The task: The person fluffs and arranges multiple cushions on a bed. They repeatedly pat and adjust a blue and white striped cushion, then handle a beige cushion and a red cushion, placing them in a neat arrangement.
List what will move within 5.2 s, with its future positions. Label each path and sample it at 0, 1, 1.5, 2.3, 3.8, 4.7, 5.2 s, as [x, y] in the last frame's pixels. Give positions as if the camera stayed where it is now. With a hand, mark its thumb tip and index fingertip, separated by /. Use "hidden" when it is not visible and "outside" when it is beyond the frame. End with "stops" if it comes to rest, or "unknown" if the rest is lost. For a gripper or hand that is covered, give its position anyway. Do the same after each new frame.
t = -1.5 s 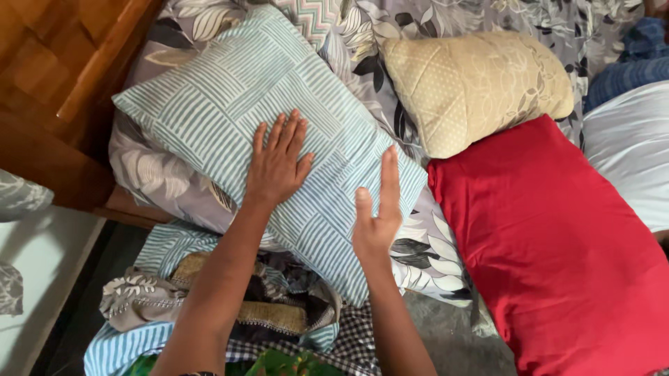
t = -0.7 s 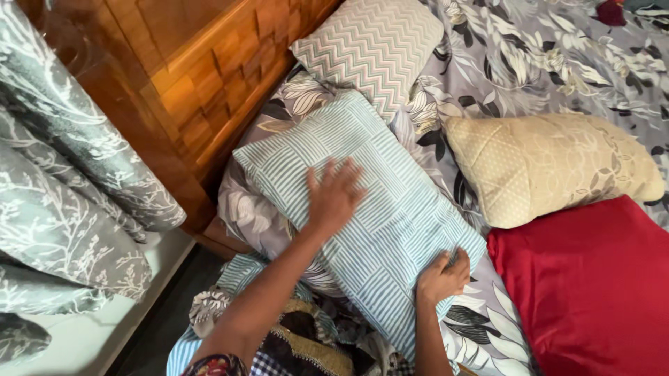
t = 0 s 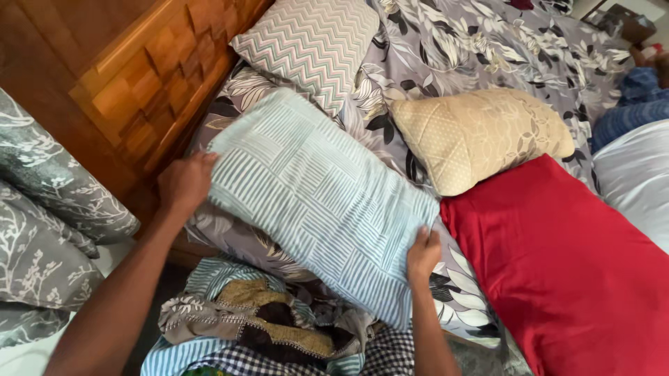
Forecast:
blue and white striped pillow: [319, 204] [312, 191] [312, 191] [302, 203] [290, 204] stops
left hand: [210, 158]/[204, 166] [312, 152]/[298, 126] [304, 168]/[289, 148] [301, 164]/[290, 145] [305, 142]/[284, 123] [268, 186]/[248, 163] [313, 177]/[290, 146]
right hand: [426, 224]/[425, 232] [336, 173]/[341, 146] [384, 176]/[390, 169] [411, 173]/[416, 178] [367, 212]/[375, 196] [366, 214]/[373, 198] [364, 217]/[372, 200]

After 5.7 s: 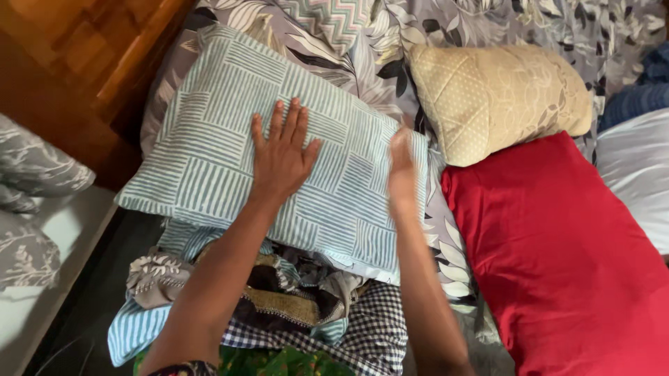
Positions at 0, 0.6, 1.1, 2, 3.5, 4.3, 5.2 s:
left hand: [316, 141]/[301, 108] [308, 140]/[300, 108] [309, 136]/[298, 105] [306, 135]/[295, 101] [306, 133]/[296, 101] [336, 118]/[314, 83] [367, 108]/[357, 90]
right hand: [402, 139]/[414, 125] [323, 132]/[337, 115] [367, 121]/[375, 110] [368, 176]/[385, 159] [385, 166]/[397, 141] [368, 176]/[381, 159] [375, 177]/[383, 160]

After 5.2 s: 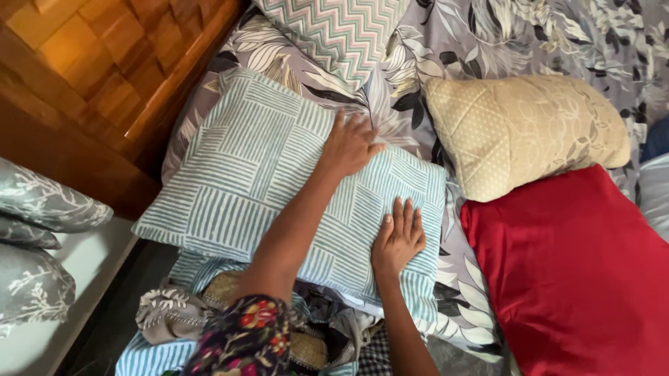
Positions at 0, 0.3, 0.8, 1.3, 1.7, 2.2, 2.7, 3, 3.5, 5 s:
left hand: [384, 145]/[375, 126] [369, 118]/[346, 118] [325, 120]/[301, 92] [266, 184]/[232, 145] [260, 188]/[233, 149] [258, 184]/[233, 150] [262, 178]/[236, 145] [271, 168]/[241, 138] [338, 181]/[316, 147] [342, 133]/[319, 106]
right hand: [389, 217]/[399, 200] [392, 216]/[400, 198] [391, 214]/[398, 195] [385, 218]/[400, 198] [292, 234]/[333, 199] [314, 147]/[351, 127] [317, 142]/[348, 122] [311, 190]/[337, 158] [325, 239]/[343, 209] [365, 151]/[389, 141]

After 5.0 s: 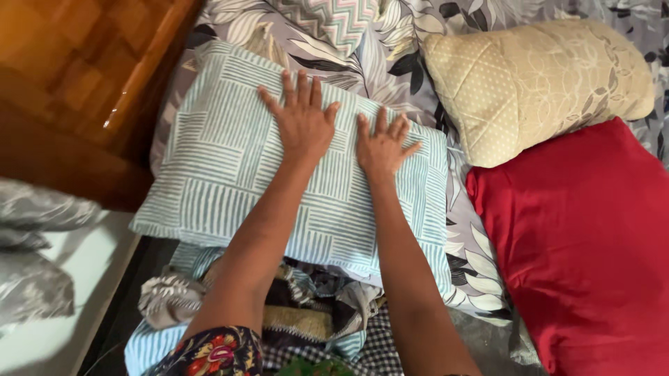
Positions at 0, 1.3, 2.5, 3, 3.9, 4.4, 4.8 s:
blue and white striped pillow: [298, 169] [298, 169] [295, 274] [313, 233] [311, 239] [327, 269] outside
left hand: [335, 102]/[310, 76] [307, 192]/[273, 142] [320, 174]/[294, 110] [320, 194]/[320, 157] [182, 192]/[159, 184] [199, 242]/[203, 221] [228, 59]/[240, 71]
right hand: [363, 120]/[388, 108] [385, 247]/[416, 230] [461, 195]/[512, 176] [304, 197]/[320, 163] [421, 283]/[438, 280] [462, 276]/[465, 261] unknown

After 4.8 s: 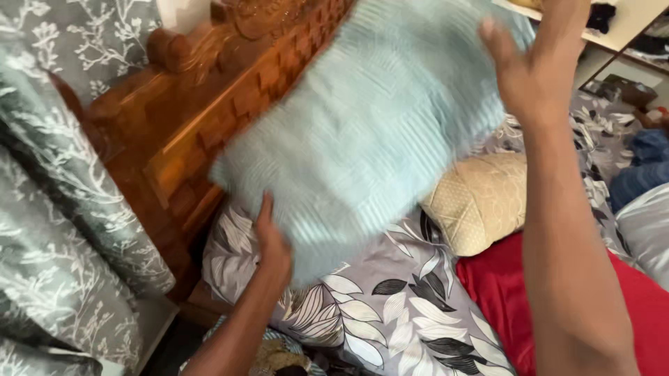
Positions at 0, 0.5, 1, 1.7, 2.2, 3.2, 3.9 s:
blue and white striped pillow: [371, 131] [337, 144] [337, 144] [337, 144] [337, 144] hidden hidden
beige patterned pillow: [491, 198] [491, 198] [491, 198] [491, 198] [491, 198] [478, 215] [468, 206]
brown patchwork pillowcase: [277, 363] [277, 363] [277, 363] [277, 363] [277, 363] [277, 363] outside
left hand: [276, 188]/[278, 196] [295, 210]/[283, 197] [291, 269]/[285, 246] [324, 367]/[328, 360] outside outside/[309, 367] outside
right hand: [484, 60]/[520, 17] [332, 271]/[340, 245] [340, 278]/[342, 261] [421, 367]/[421, 351] [468, 277]/[464, 277] [462, 196]/[459, 209] [477, 226]/[464, 239]

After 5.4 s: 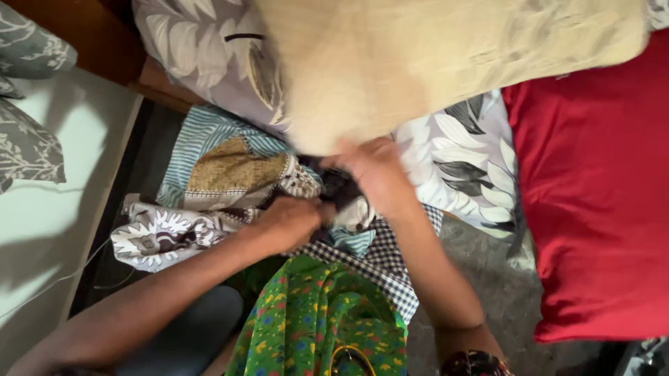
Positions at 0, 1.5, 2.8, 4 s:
beige patterned pillow: [439, 57] [401, 52] stops
brown patchwork pillowcase: [261, 198] [310, 232] [311, 234] [319, 251]
lavender floral pillowcase: [342, 176] [342, 176] [359, 181] [518, 197]
left hand: [317, 228]/[333, 208] [257, 286]/[272, 274] [327, 203]/[344, 186] [297, 244]/[329, 237]
right hand: [345, 139]/[341, 142] [404, 303]/[408, 282] [344, 204]/[341, 201] [658, 181]/[668, 182]

